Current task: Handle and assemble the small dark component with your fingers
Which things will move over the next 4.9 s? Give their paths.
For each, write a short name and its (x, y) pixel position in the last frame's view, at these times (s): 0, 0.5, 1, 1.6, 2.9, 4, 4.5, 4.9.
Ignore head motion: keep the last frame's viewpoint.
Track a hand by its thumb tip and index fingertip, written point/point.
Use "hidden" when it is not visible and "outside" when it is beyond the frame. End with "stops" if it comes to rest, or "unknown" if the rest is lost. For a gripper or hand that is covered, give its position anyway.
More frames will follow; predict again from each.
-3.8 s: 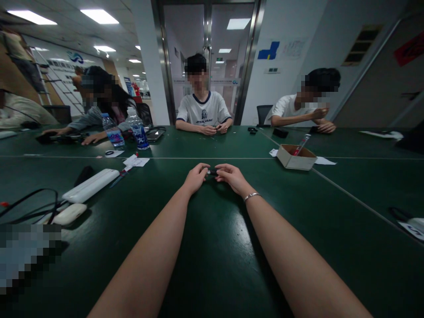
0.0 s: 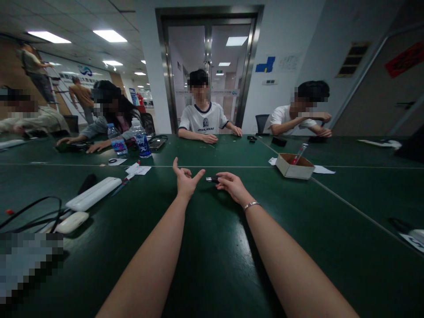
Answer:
left hand: (203, 171)/(176, 158) (203, 171)/(178, 158) (211, 180)/(205, 173) (210, 182)/(209, 179) (208, 179)/(208, 181) (207, 175)/(207, 185) (206, 180)/(206, 174) (205, 178)/(207, 177)

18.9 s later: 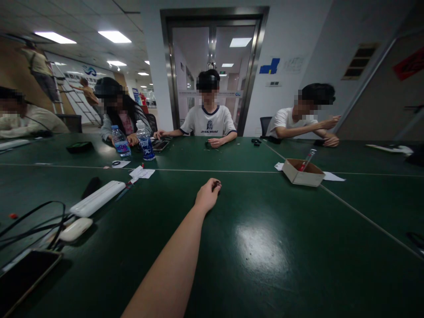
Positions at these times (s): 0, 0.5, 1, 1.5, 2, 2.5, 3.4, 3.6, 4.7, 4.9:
left hand: (219, 187)/(221, 183) (219, 186)/(221, 183) (222, 182)/(222, 179) (215, 180)/(213, 178) (214, 180)/(211, 176) (211, 179)/(211, 179) (211, 177)/(209, 182) (211, 177)/(209, 181) (209, 178)/(210, 179) (208, 178)/(210, 182)

